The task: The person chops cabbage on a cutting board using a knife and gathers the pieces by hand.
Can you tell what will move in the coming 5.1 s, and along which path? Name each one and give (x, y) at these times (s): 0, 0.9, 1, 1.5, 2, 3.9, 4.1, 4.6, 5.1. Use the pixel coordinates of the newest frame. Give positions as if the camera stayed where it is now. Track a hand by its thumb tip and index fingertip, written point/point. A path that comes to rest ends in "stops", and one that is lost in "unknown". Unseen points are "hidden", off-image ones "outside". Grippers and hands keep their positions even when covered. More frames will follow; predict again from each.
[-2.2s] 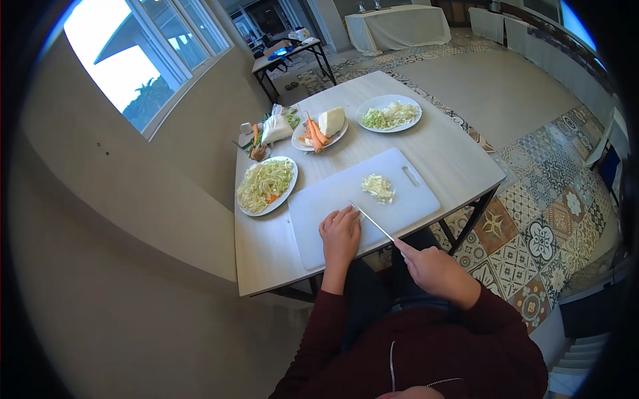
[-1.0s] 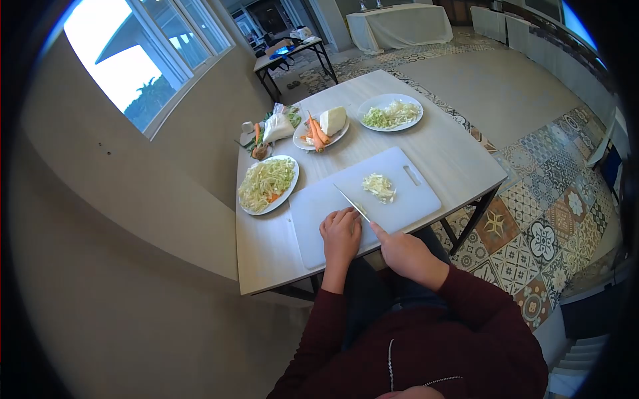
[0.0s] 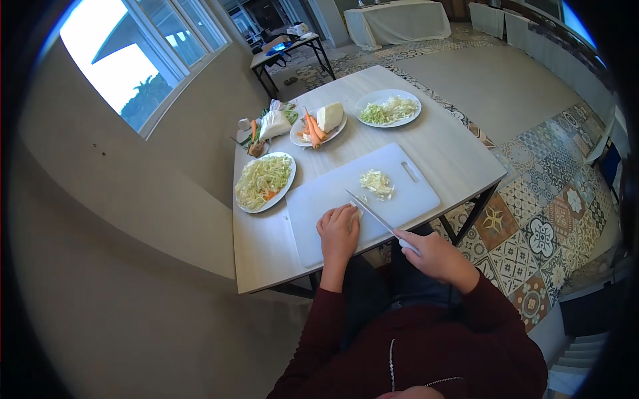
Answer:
kitchen knife with white handle: (382, 221) (382, 228) (383, 229) (394, 239) (368, 216) (398, 241) (396, 240) (362, 216) (377, 224)
right hand: (407, 249)/(396, 228) (405, 254)/(395, 233) (405, 255)/(395, 234) (419, 269)/(409, 246) (392, 243)/(380, 221) (427, 271)/(414, 248) (425, 270)/(412, 247) (387, 243)/(375, 222) (405, 251)/(392, 231)

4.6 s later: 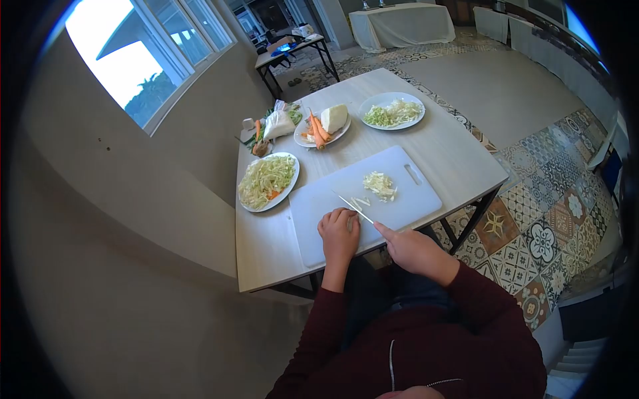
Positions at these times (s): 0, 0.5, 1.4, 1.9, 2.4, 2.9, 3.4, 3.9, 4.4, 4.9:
kitchen knife with white handle: (364, 216) (379, 225) (384, 229) (391, 234) (372, 223) (359, 214) (383, 231) (395, 231) (389, 234) (390, 238)
right hand: (389, 245)/(378, 223) (407, 252)/(395, 232) (416, 256)/(402, 235) (424, 259)/(410, 240) (394, 244)/(381, 226) (382, 237)/(370, 220) (410, 256)/(397, 237) (424, 258)/(413, 239) (419, 261)/(408, 241) (419, 266)/(407, 247)

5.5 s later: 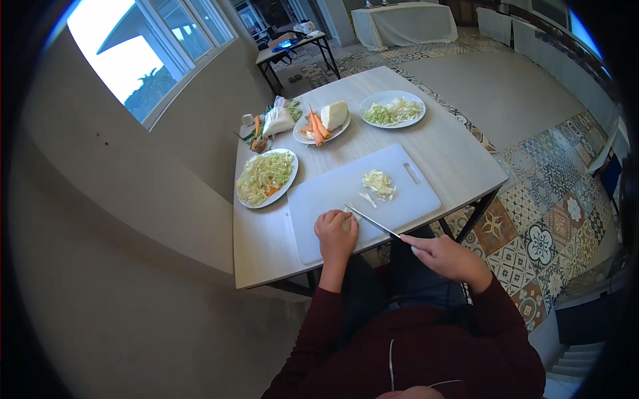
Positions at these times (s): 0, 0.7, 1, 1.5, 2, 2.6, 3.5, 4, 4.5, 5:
kitchen knife with white handle: (384, 228) (379, 229) (383, 230) (386, 233) (398, 239) (373, 225) (389, 205) (406, 215) (405, 228) (401, 231)
left hand: (353, 220)/(350, 218) (351, 221)/(349, 217) (351, 220)/(348, 218) (351, 220)/(348, 219) (351, 219)/(348, 219) (351, 220)/(347, 219) (353, 215)/(348, 206) (368, 199)/(367, 189) (340, 205)/(336, 197) (339, 213)/(334, 209)
right hand: (417, 251)/(402, 235) (405, 252)/(393, 235) (413, 255)/(401, 237) (421, 257)/(407, 238) (432, 265)/(418, 247) (403, 248)/(389, 233) (416, 233)/(408, 215) (432, 246)/(427, 229) (437, 256)/(431, 237) (430, 255)/(423, 235)

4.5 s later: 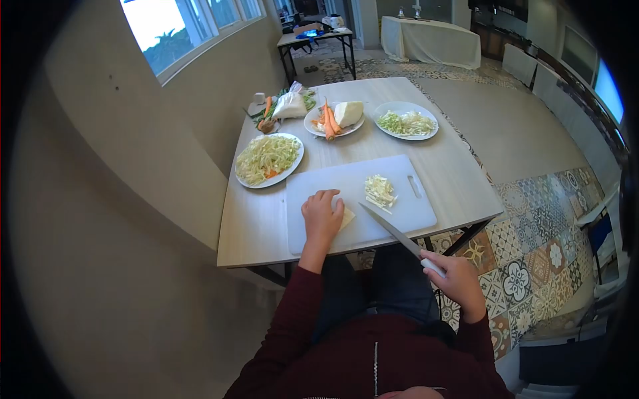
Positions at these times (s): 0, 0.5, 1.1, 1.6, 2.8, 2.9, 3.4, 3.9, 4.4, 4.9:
kitchen knife with white handle: (401, 237) (397, 239) (399, 230) (385, 235) (381, 233) (375, 227) (363, 218) (383, 235) (394, 246) (381, 233)
left hand: (340, 202)/(338, 194) (337, 210)/(332, 205) (343, 206)/(340, 200) (345, 217)/(347, 211) stops
right hand: (427, 270)/(424, 251) (421, 268)/(417, 248) (425, 264)/(419, 245) (411, 268)/(404, 249) (407, 263)/(398, 245) (400, 254)/(391, 236) (380, 244)/(374, 227) (408, 265)/(400, 249) (422, 279)/(414, 261) (406, 265)/(399, 248)

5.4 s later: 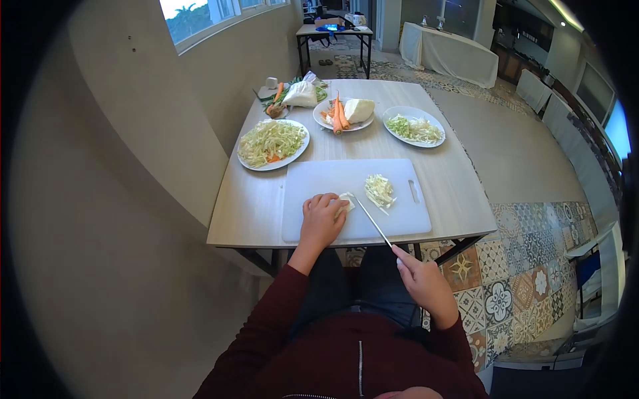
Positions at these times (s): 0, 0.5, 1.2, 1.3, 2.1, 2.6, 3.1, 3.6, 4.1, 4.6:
kitchen knife with white handle: (381, 233) (378, 226) (375, 220) (376, 226) (380, 237) (357, 210) (366, 221) (381, 242) (382, 243) (368, 223)
right hand: (401, 265)/(396, 248) (397, 261)/(393, 242) (393, 253)/(389, 234) (395, 260)/(391, 242) (404, 273)/(397, 254) (373, 236)/(367, 219) (386, 249)/(379, 234) (406, 276)/(400, 258) (408, 278)/(402, 258) (388, 250)/(380, 231)

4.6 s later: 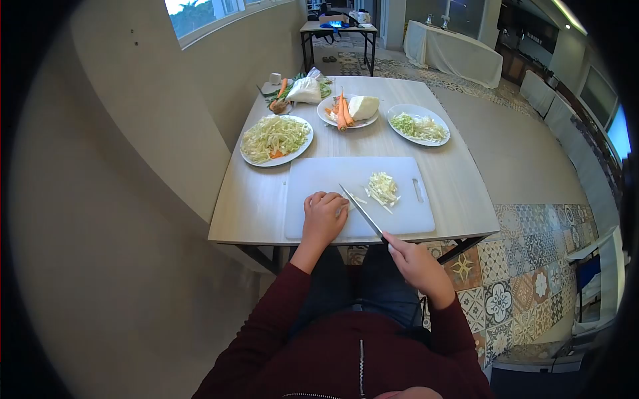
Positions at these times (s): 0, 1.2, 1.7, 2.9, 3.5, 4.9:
kitchen knife with white handle: (371, 221) (381, 236) (384, 238) (363, 213) (368, 219) (391, 242)
right hand: (392, 248)/(384, 230) (405, 269)/(399, 249) (411, 270)/(404, 251) (381, 237)/(373, 221) (389, 244)/(381, 226) (419, 274)/(410, 254)

